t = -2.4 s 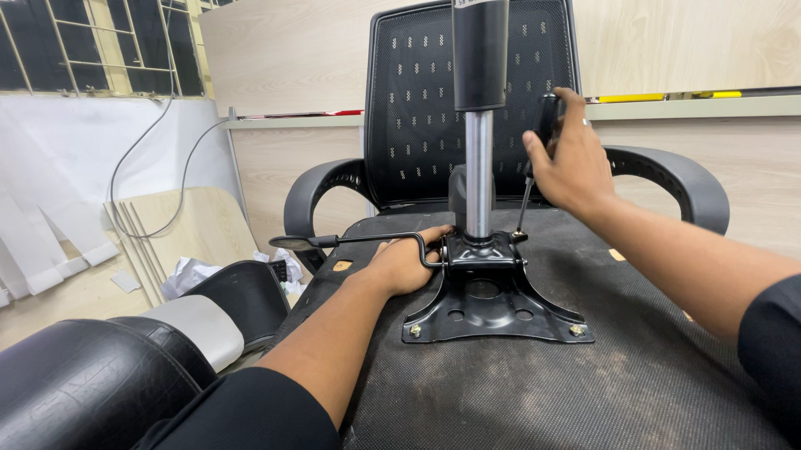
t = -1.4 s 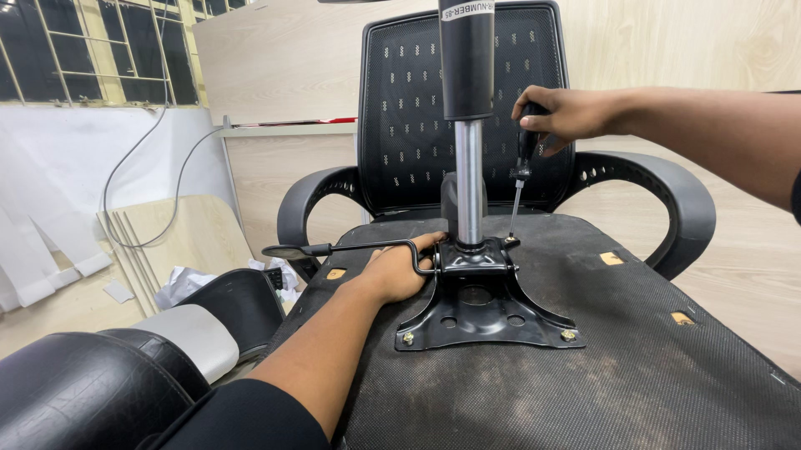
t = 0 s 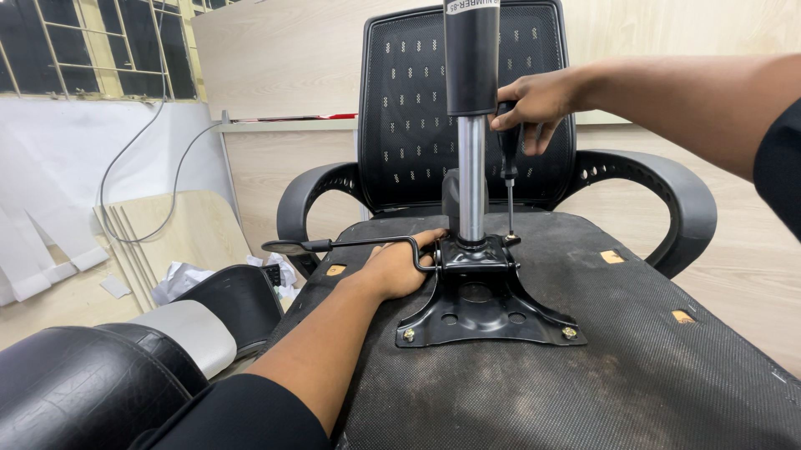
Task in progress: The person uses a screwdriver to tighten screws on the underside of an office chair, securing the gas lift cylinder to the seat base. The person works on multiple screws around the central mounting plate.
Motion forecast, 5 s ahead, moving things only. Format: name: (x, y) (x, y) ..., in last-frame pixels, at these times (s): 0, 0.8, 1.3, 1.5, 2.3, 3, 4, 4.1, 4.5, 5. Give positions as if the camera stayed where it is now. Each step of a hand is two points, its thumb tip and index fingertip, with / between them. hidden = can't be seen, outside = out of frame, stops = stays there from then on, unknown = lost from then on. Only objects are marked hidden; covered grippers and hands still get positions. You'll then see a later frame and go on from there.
black-handled screwdriver: (509, 153) (504, 158) (507, 156) (515, 156) (528, 156) (537, 154) (533, 154) (534, 153) (523, 155) (526, 156)
left hand: (430, 257)/(442, 231) (429, 258)/(443, 231) (430, 257)/(444, 231) (431, 258)/(444, 231) (430, 257)/(443, 232) (429, 257)/(443, 232) (422, 245)/(405, 239) (417, 247)/(406, 256) (425, 255)/(410, 261) (386, 276)/(397, 284)
right hand: (493, 120)/(492, 112) (476, 123)/(482, 129) (489, 123)/(499, 124) (503, 120)/(519, 115) (520, 122)/(541, 121) (532, 121)/(567, 125) (526, 127)/(531, 129) (527, 126)/(534, 131) (509, 125)/(524, 127) (516, 124)/(528, 127)

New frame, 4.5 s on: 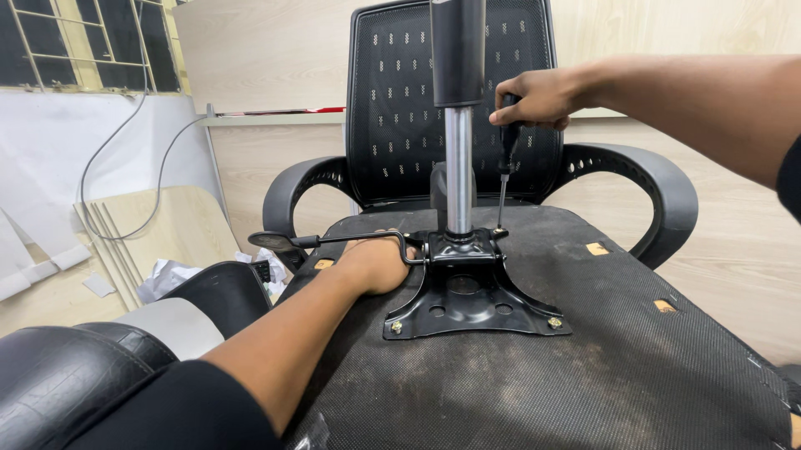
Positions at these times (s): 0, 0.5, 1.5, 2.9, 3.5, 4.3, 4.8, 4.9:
black-handled screwdriver: (508, 149) (511, 150) (504, 151) (526, 152) (528, 151) (535, 154) (518, 151) (514, 151)
left hand: (413, 250)/(398, 256) (373, 271)/(384, 279) (377, 263)/(351, 305) (382, 272)/(355, 310) (383, 273)/(356, 309) (384, 277)/(354, 315) (385, 272)/(364, 300) (387, 276)/(360, 293)
right hand: (494, 119)/(509, 121) (501, 118)/(513, 121) (490, 126)/(507, 129) (523, 123)/(529, 127) (524, 121)/(530, 118) (530, 125)/(549, 132) (513, 121)/(521, 123) (506, 121)/(510, 120)

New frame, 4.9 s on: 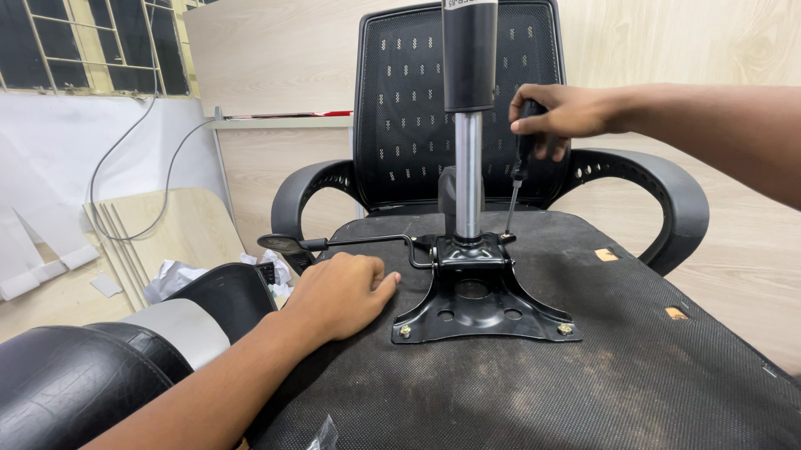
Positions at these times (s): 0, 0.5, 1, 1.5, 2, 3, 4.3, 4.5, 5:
black-handled screwdriver: (523, 155) (503, 158) (516, 154) (512, 153) (511, 152) (498, 155) (522, 153) stops
left hand: (395, 279)/(368, 295) (413, 239)/(403, 253) (497, 174)/(482, 189) (497, 179)/(486, 194) (496, 181)/(485, 193) (477, 160)/(488, 194) (467, 157)/(489, 193) (466, 158)/(489, 195) (472, 160)/(488, 193)
right hand: (516, 124)/(520, 124) (485, 121)/(482, 107) (502, 114)/(504, 118) (498, 114)/(498, 118) (501, 115)/(493, 117) (483, 129)/(483, 116) (512, 138)/(519, 121) (500, 139)/(514, 117) (511, 136)/(515, 118)

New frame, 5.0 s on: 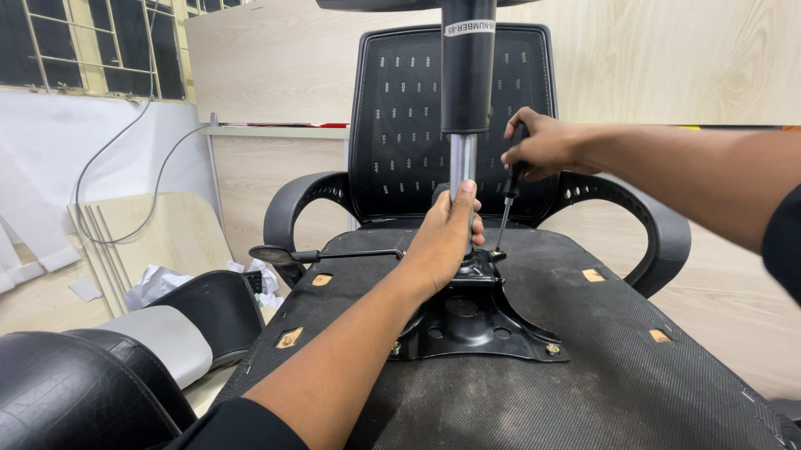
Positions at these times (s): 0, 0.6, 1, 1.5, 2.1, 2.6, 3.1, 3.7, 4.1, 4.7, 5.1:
black-handled screwdriver: (514, 174) (527, 175) (514, 176) (512, 185) (529, 180) (529, 175) (513, 174) (510, 188) (501, 185) (505, 186) (535, 189)
left hand: (468, 180)/(482, 212) (467, 181)/(483, 212) (469, 183)/(482, 211) (469, 183)/(482, 212) (472, 183)/(482, 210) (474, 186)/(484, 212) (476, 186)/(485, 211) (476, 188)/(483, 213) (477, 192)/(479, 211) (490, 211)/(480, 210) (511, 260)/(468, 222)
right hand: (505, 157)/(510, 140) (525, 155)/(525, 143) (506, 158)/(511, 139) (499, 157)/(514, 135) (520, 155)/(541, 140) (532, 145)/(523, 137) (499, 154)/(504, 142) (494, 156)/(512, 136) (486, 158)/(496, 136) (495, 172)/(494, 146) (533, 169)/(543, 142)

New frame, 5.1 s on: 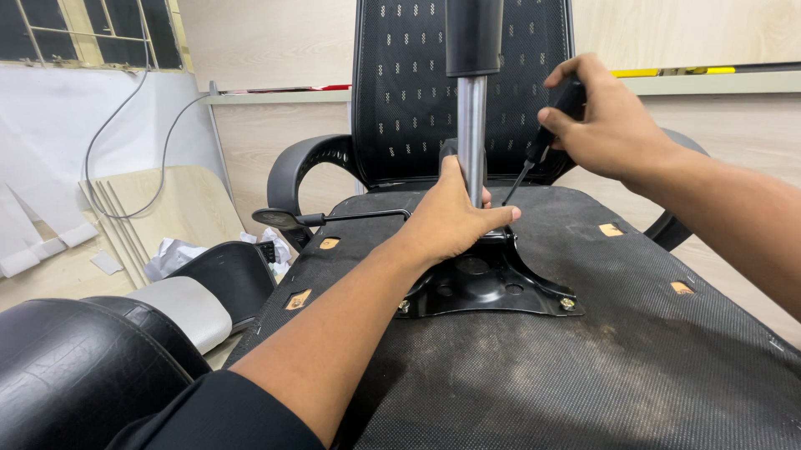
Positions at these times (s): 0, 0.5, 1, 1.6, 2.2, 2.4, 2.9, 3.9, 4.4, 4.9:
black-handled screwdriver: (543, 139) (568, 139) (574, 149) (607, 156) (610, 165) (619, 159) (616, 163) (600, 168) stops
left hand: (518, 215)/(473, 178) (518, 235)/(458, 158) (511, 227)/(465, 172) (504, 209)/(466, 174) (500, 205)/(467, 176) (499, 206)/(468, 174) (499, 205)/(468, 175) (498, 207)/(467, 172) (491, 210)/(445, 157) (576, 228)/(538, 125)
right hand: (541, 116)/(552, 86) (571, 101)/(622, 53) (560, 112)/(595, 51) (600, 125)/(639, 39) (601, 125)/(635, 49) (613, 114)/(648, 39) (607, 118)/(642, 40) (618, 123)/(625, 50) (627, 132)/(637, 50) (626, 128)/(646, 50)

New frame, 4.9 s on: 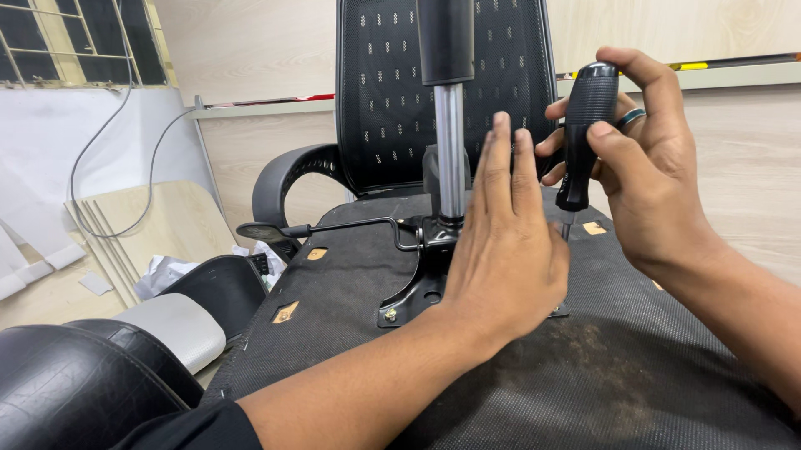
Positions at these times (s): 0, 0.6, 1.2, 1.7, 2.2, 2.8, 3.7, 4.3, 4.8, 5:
black-handled screwdriver: (577, 170) (573, 172) (575, 175) (568, 172) (577, 179) (570, 175) (559, 174) (562, 174) (566, 174) (569, 177)
left hand: (553, 233)/(509, 133) (543, 274)/(561, 277) (528, 297)/(563, 305) (585, 279)/(550, 271) (571, 276)/(547, 275) (562, 272)/(559, 277) (557, 262)/(564, 275) (571, 283)/(548, 294) (573, 286)/(543, 297) (549, 286)/(558, 279)
right hand: (594, 133)/(609, 57) (579, 138)/(611, 58) (573, 139)/(602, 53) (583, 132)/(594, 57) (567, 130)/(605, 50) (585, 122)/(599, 62) (561, 139)/(590, 55) (568, 139)/(617, 43) (583, 132)/(594, 53) (561, 141)/(590, 56)

